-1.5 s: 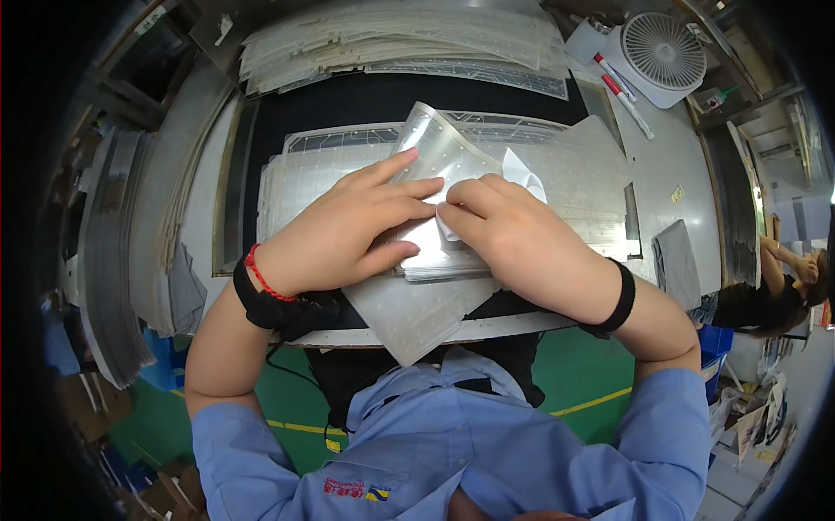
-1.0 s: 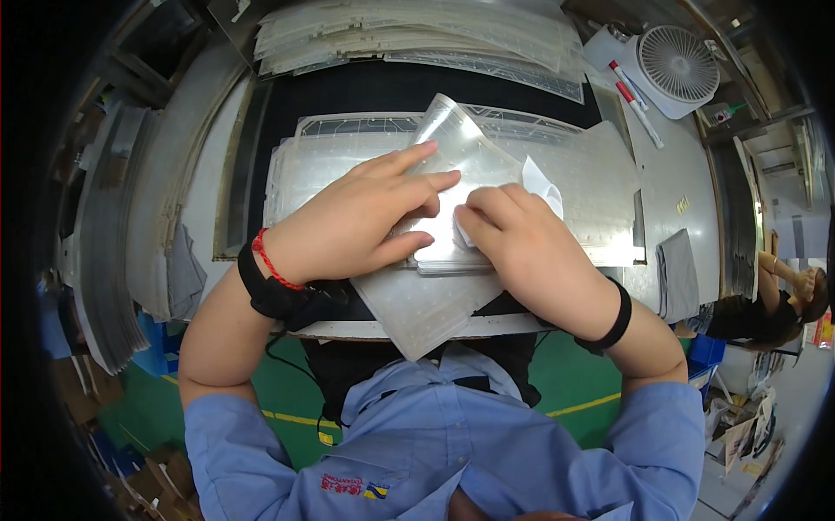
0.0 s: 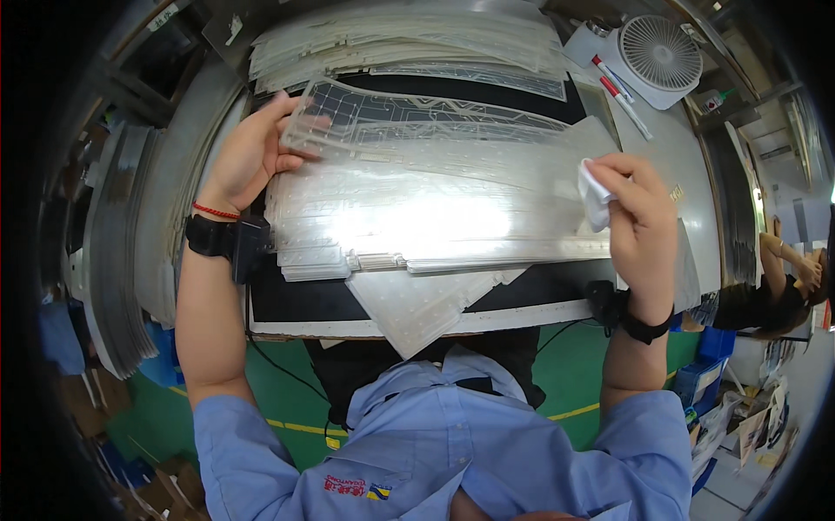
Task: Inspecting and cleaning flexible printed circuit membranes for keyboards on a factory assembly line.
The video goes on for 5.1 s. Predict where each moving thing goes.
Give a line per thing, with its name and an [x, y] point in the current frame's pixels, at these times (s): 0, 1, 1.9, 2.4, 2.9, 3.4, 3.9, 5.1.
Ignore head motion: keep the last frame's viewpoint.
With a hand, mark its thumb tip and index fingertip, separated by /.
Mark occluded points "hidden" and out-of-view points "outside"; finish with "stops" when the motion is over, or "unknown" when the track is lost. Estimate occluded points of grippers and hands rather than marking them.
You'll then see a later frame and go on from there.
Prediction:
white wiping cloth: [594, 195] [501, 292] [490, 298] [488, 300] [486, 300] [485, 301] hidden [459, 419]
clear keyboard circuit membrane: [444, 137] [435, 158] [430, 159] [427, 156] [428, 154] [426, 157] [426, 160] [445, 255]
left hand: [287, 95]/[316, 101] [292, 124]/[295, 108] [309, 182]/[313, 131] [300, 180]/[309, 139] [301, 169]/[311, 129] [299, 182]/[305, 142] [297, 174]/[309, 130] [314, 188]/[312, 188]
right hand: [618, 202]/[594, 169] [511, 302]/[484, 283] [504, 306]/[474, 289] [501, 308]/[470, 289] unknown

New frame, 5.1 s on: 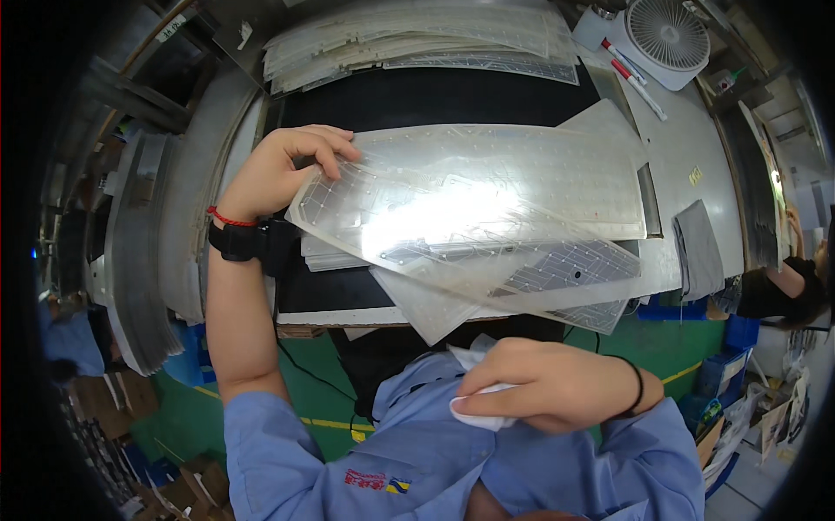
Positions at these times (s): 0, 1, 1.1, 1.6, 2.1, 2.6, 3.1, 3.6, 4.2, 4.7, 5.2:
white wiping cloth: [483, 404] [516, 216] [519, 217] [513, 210] [519, 214] [516, 207] [534, 211] [531, 213] [560, 174] [568, 176] [590, 170]
clear keyboard circuit membrane: [467, 241] [451, 239] stops
left hand: [334, 180]/[332, 180] [326, 181]/[332, 187] [330, 184]/[332, 187] [332, 186]/[332, 187] [335, 187]/[331, 188] [327, 184]/[333, 187] [332, 184]/[332, 186] [322, 144]/[335, 108] [339, 155]/[347, 129] [339, 155]/[346, 130] [326, 150]/[333, 130]
right hand: [512, 403]/[466, 403] [534, 230]/[507, 206] [539, 230]/[512, 206] [535, 228]/[505, 201] [540, 226]/[514, 201] [531, 225]/[515, 201] [555, 217]/[535, 195] [557, 217]/[536, 196] [527, 223]/[510, 198] [532, 224]/[510, 196] [614, 182]/[591, 153]

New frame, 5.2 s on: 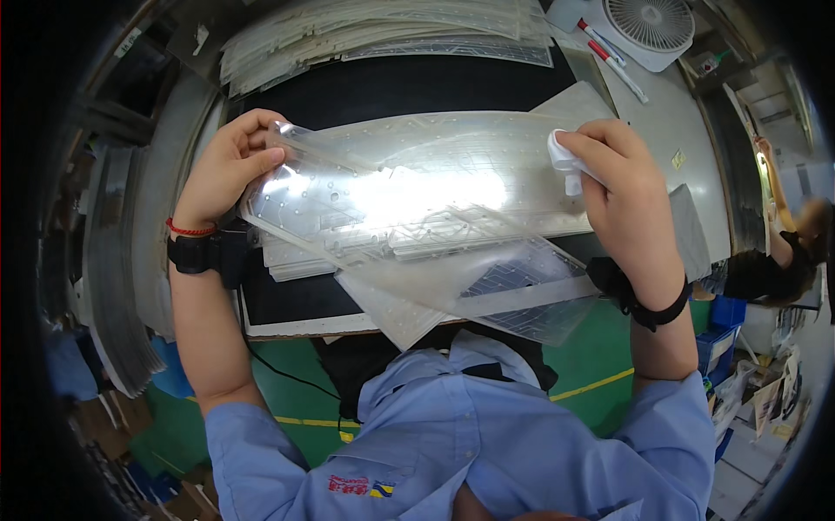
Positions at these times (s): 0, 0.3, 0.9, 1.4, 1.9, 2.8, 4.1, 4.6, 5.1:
white wiping cloth: [566, 159] [624, 135] [628, 146] stops
clear keyboard circuit membrane: [420, 234] [420, 234] [407, 186] [407, 176] [404, 174] [403, 172] [403, 173] [395, 171] [396, 170]
left hand: [283, 153]/[290, 131] [277, 145]/[283, 125] [261, 121]/[266, 105] [267, 121]/[270, 104] [264, 121]/[270, 103] [265, 117]/[268, 98] [264, 116]/[271, 98] stops
right hand: [592, 171]/[566, 140] [632, 114]/[636, 78] [469, 164]/[467, 135] [463, 125]/[457, 113] [465, 129]/[452, 109] [467, 125]/[452, 103] [459, 133]/[456, 124] stops

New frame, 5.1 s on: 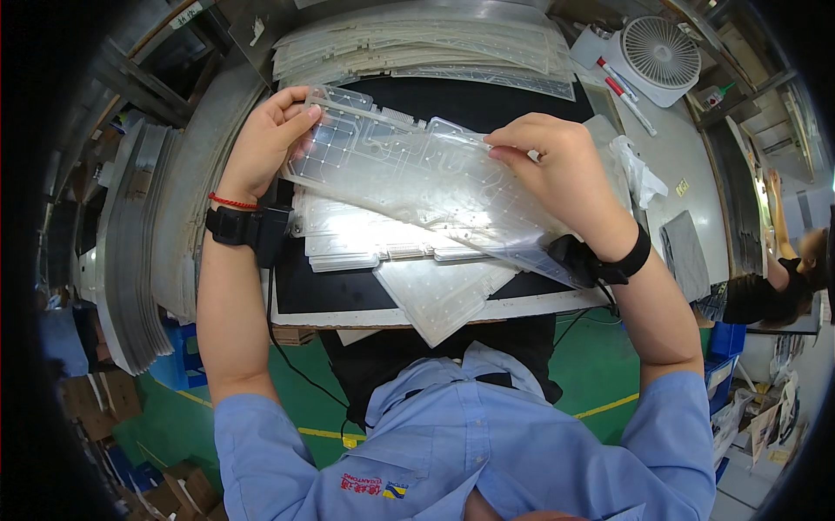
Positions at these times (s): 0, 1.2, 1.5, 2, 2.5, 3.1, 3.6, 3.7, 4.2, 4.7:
clear keyboard circuit membrane: [440, 180] [448, 123] [449, 123] [455, 126] [455, 128] [470, 134] [482, 143] [483, 144] [465, 131] [466, 127]
left hand: [317, 110]/[322, 99] [285, 98]/[296, 102] [285, 101]/[295, 103] [285, 102]/[295, 106] [284, 107]/[292, 111] [283, 108]/[290, 115] [280, 112]/[288, 119] [281, 111]/[290, 118] [271, 101]/[281, 107] [267, 96]/[281, 99]
right hand: [499, 154]/[495, 143] [603, 125]/[602, 133] [605, 121]/[601, 131] [615, 115]/[609, 130] [623, 118]/[611, 133] [633, 129]/[633, 156] [648, 135]/[640, 161] [651, 136]/[642, 161] [647, 124]/[633, 137] [647, 123]/[638, 140]

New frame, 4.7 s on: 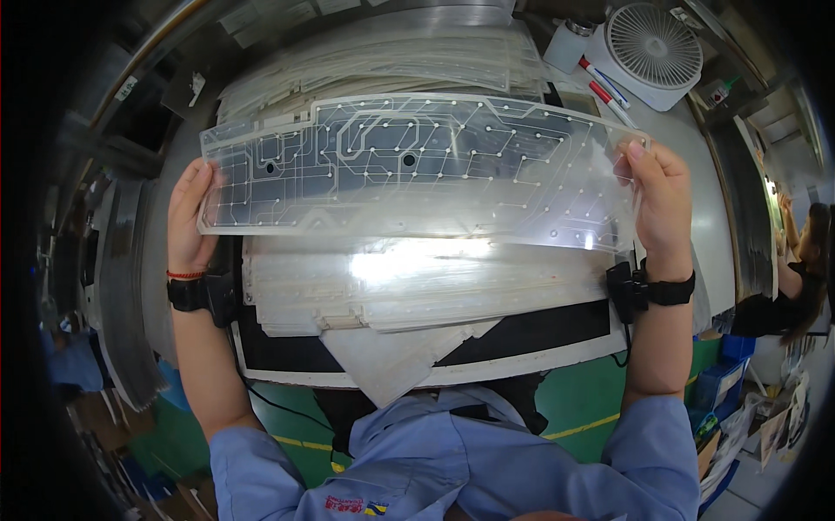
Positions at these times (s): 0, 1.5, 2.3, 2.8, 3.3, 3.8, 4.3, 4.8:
clear keyboard circuit membrane: [415, 167] [410, 112] [393, 74] [377, 72] hidden hidden hidden hidden
clear keyboard circuit membrane: [420, 255] [420, 255] [420, 255] [416, 242] [418, 219] [425, 192] [414, 219] [422, 221]
left hand: [205, 164]/[220, 163] [207, 164]/[222, 160] [212, 158]/[227, 146] [232, 160]/[249, 150] [266, 189]/[276, 177] [253, 177]/[263, 178] [314, 222]/[329, 188] [397, 268]/[407, 240]
right hand: [632, 147]/[622, 169] [628, 134]/[612, 132] [619, 132]/[604, 112] [576, 192]/[573, 179] [585, 171]/[577, 159] [587, 162]/[581, 150] [562, 185]/[555, 170] [556, 188]/[547, 177]

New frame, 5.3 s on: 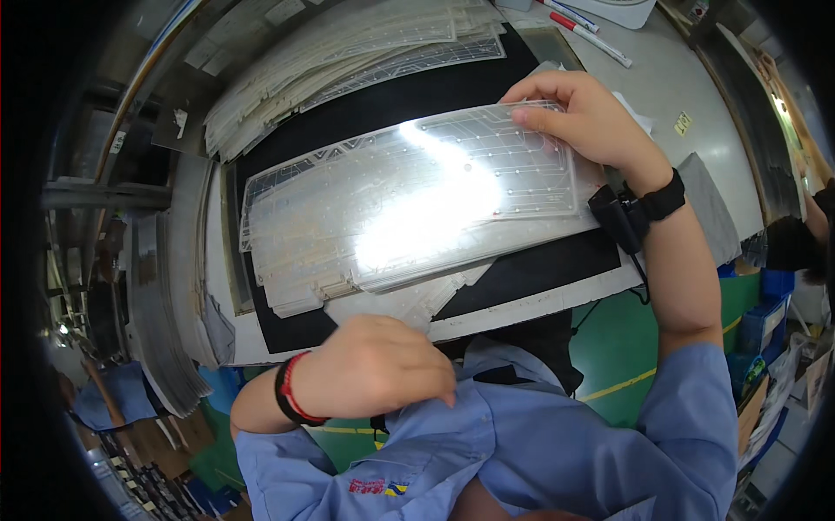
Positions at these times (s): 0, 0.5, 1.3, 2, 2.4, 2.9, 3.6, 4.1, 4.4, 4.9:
clear keyboard circuit membrane: [404, 180] [406, 164] [387, 230] [403, 227] [404, 217] [401, 213] stops
left hand: [437, 397]/[445, 391] [401, 242]/[384, 155] [336, 296]/[340, 263] [425, 210]/[406, 162] [445, 150]/[441, 142] [443, 150]/[437, 154] [443, 149]/[435, 156] [442, 148]/[435, 155] [442, 147]/[436, 154] [438, 142]/[436, 152]
right hand: [518, 117]/[511, 110] [524, 101]/[510, 91] [513, 153]/[508, 145] [512, 166]/[500, 145] [499, 144]/[489, 136] [494, 148]/[483, 137] stops

